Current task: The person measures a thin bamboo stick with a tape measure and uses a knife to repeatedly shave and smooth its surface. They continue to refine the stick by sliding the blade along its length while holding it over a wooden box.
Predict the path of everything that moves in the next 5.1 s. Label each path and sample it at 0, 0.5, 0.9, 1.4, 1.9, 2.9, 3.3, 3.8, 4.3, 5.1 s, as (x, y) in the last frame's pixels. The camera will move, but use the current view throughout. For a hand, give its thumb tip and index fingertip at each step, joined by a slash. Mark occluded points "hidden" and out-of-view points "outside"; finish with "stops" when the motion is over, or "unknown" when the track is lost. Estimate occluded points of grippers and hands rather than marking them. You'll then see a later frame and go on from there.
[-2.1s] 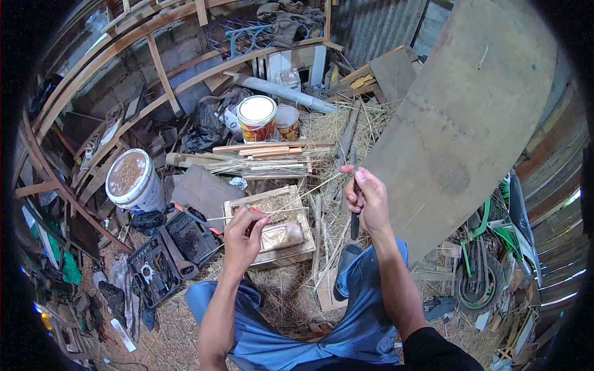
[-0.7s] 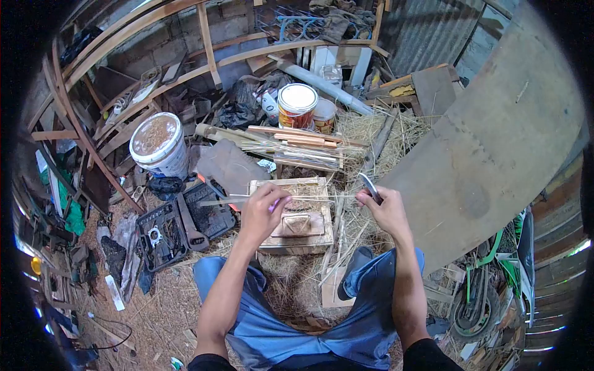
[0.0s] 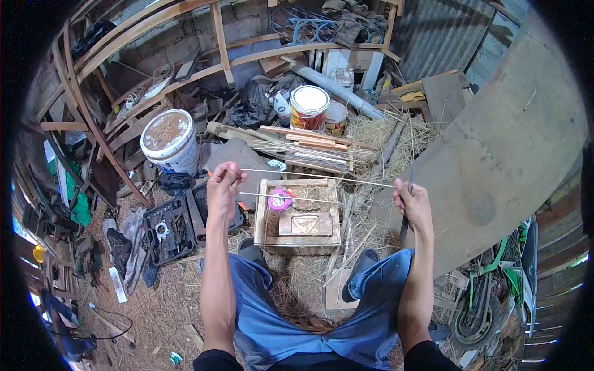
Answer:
knife with black handle: (408, 197) (374, 205) (342, 198) (357, 194) (358, 193) (352, 196) (404, 196) (395, 187) (363, 194) (385, 191)
thin bamboo stick: (311, 175) (285, 190) (319, 208) (322, 219) (318, 223) (320, 220) (325, 209) (350, 196) (350, 201) (355, 200)
left hand: (237, 165)/(239, 164) (220, 160)/(219, 153) (320, 202)/(323, 198) (334, 215)/(334, 214) (335, 216)/(332, 214) (329, 213)/(328, 213) (321, 211)/(322, 212) (314, 212)/(314, 211) (325, 213)/(322, 212) (314, 214)/(313, 212)
right hand: (397, 180)/(394, 192) (360, 207)/(363, 211) (343, 198)/(333, 195) (364, 188)/(356, 192) (358, 192)/(351, 198) (352, 194)/(345, 196) (413, 173)/(398, 173) (399, 172)/(390, 168) (363, 189)/(355, 192) (381, 185)/(373, 188)

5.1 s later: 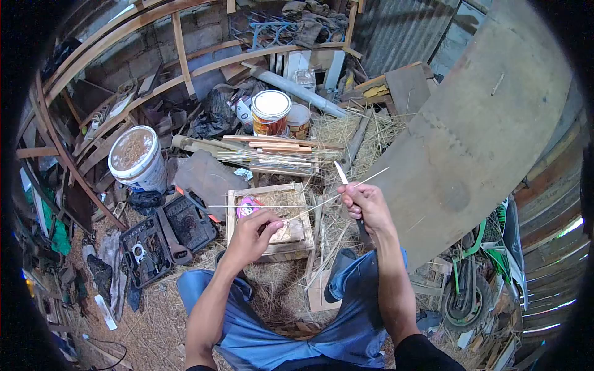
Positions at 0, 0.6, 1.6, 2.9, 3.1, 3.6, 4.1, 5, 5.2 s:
knife with black handle: (350, 192) (348, 192) (338, 195) (318, 220) (321, 220) (311, 155) (307, 165) (294, 194) (290, 199)
thin bamboo stick: (320, 204) (317, 209) (319, 206) (239, 202) (238, 201) (284, 158) hidden hidden hidden
thin bamboo stick: (260, 206) (260, 206) (260, 206) (260, 206) (260, 206) (260, 206) (259, 206) (241, 138) (228, 136)
left hand: (280, 223)/(278, 221) (279, 228)/(279, 227) (276, 223)/(275, 223) (181, 170)/(184, 168) (181, 176)/(181, 175) (268, 156)/(266, 148) (275, 200)/(277, 193) (240, 175)/(243, 172) (254, 171)/(257, 161)
right hand: (346, 186)/(338, 190) (345, 186)/(338, 190) (337, 191)/(328, 194) (308, 233)/(311, 230) (311, 226)/(311, 225) (307, 159)/(308, 158) (295, 183)/(299, 182) (277, 194)/(273, 193) (269, 199)/(264, 197)

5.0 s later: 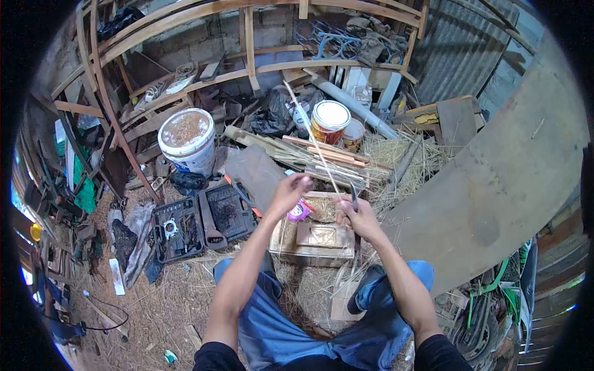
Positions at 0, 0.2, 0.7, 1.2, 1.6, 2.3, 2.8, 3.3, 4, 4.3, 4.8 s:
knife with black handle: (355, 202) (355, 205) (388, 209) (377, 207) (363, 219) (388, 209) (398, 185) (375, 193) (382, 217) (417, 188) (375, 216)
thin bamboo stick: (314, 141) (306, 136) (309, 153) (301, 156) (299, 154) (350, 176) (369, 181) (368, 185) (379, 203) (382, 227) (373, 212)
left hand: (307, 175)/(308, 173) (328, 173)/(331, 165) (337, 171)/(330, 161) (325, 166)/(317, 159) (330, 174)/(323, 169) (347, 190)/(352, 181) (358, 200)/(367, 190) (359, 202)/(363, 190) (373, 220)/(376, 204) (374, 239)/(381, 225) (369, 226)/(374, 220)
right hand: (341, 199)/(335, 198) (337, 202)/(330, 199) (373, 206)/(362, 196) (362, 204)/(362, 212) (353, 213)/(356, 225) (386, 208)/(383, 208) (398, 191)/(403, 171) (384, 202)/(380, 188) (388, 201)/(389, 204) (418, 188)/(415, 188) (384, 207)/(384, 209)

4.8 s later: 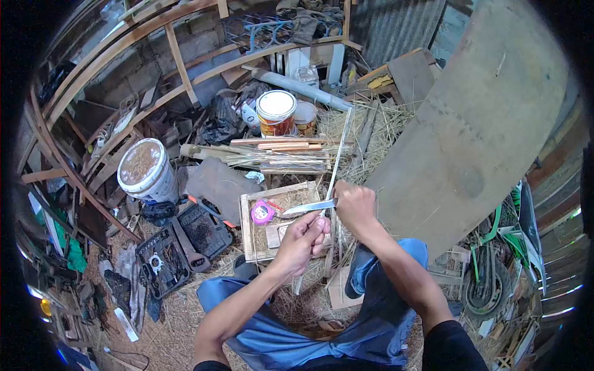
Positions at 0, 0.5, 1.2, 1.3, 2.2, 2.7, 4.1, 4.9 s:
knife with black handle: (332, 203) (348, 190) (374, 168) (373, 170) (338, 199) (372, 166) (363, 162) (364, 166)
thin bamboo stick: (327, 201) (360, 236) (332, 223) (332, 222) (316, 232) (311, 216) (317, 185) (338, 205)
left hand: (323, 219)/(329, 210) (341, 262)/(347, 242) (331, 226)/(334, 224) (329, 225)/(333, 225) (324, 222)/(323, 205) (310, 215)/(317, 207) (303, 206)/(309, 208) (326, 231)/(332, 228)
right hand: (340, 191)/(341, 193) (413, 164)/(412, 169) (349, 169)/(345, 178) (347, 170)/(345, 179) (348, 187)/(348, 190) (375, 164)/(377, 166) (365, 164)/(362, 157) (375, 169)/(374, 172)

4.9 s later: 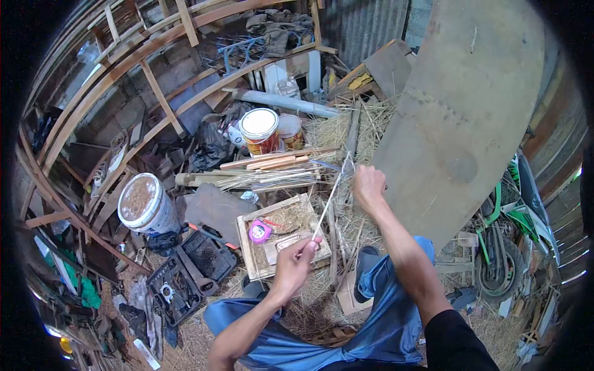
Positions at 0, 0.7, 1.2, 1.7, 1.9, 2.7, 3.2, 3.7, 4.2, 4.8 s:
knife with black handle: (348, 172) (355, 159) (332, 208) (323, 203) (323, 201) (365, 179) (321, 231) (322, 213) (328, 201) (322, 245)
thin bamboo stick: (323, 217) (321, 210) (310, 251) (308, 263) (306, 264) (277, 274) (293, 273) (258, 250) (233, 241) (262, 275)
left hand: (314, 243)/(321, 240) (308, 243)/(312, 243) (319, 232)/(322, 224) (314, 230)/(317, 225) (315, 230)/(324, 229) (287, 231)/(295, 235) (307, 249)/(306, 253) (267, 207)/(272, 207) (267, 217)/(269, 207) (299, 253)/(298, 249)
right hand: (359, 174)/(359, 176) (343, 168)/(337, 164) (314, 211)/(310, 210) (326, 197)/(323, 191) (320, 190)/(323, 190) (362, 178)/(366, 178) (319, 234)/(325, 234) (322, 216)/(326, 216) (322, 203)/(327, 205) (322, 248)/(327, 244)

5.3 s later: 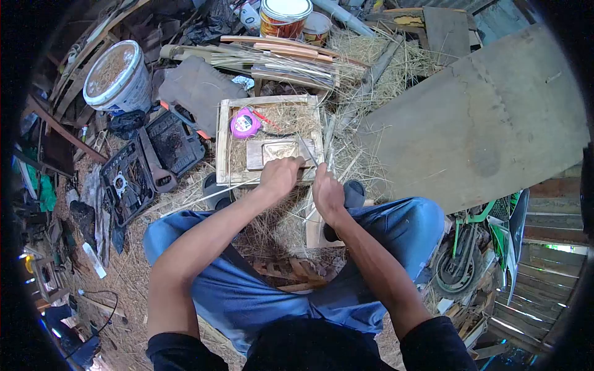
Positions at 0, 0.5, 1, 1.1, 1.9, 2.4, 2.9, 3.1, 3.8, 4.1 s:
knife with black handle: (316, 164) (316, 161) (316, 159) (316, 157) (318, 162) (320, 168) (321, 167) (320, 167) (317, 155) (340, 146)
thin bamboo stick: (237, 186) (242, 187) (240, 187) (239, 184) (230, 180) (232, 186) (234, 187) (233, 188) (231, 213) (226, 183)
left hand: (294, 168)/(300, 162) (296, 167)/(302, 162) (294, 165)/(301, 156) (293, 163)/(297, 156) (295, 167)/(301, 160) (294, 166)/(298, 161) (294, 166)/(299, 158) (294, 166)/(299, 161) (291, 197)/(293, 193) (294, 146)/(290, 146)
right hand: (320, 174)/(322, 173) (321, 169)/(323, 169) (321, 163)/(324, 166) (321, 163)/(325, 167) (316, 164)/(320, 168) (323, 176)/(328, 175) (327, 178)/(329, 174) (326, 178)/(328, 175) (318, 157)/(322, 161) (333, 154)/(337, 151)

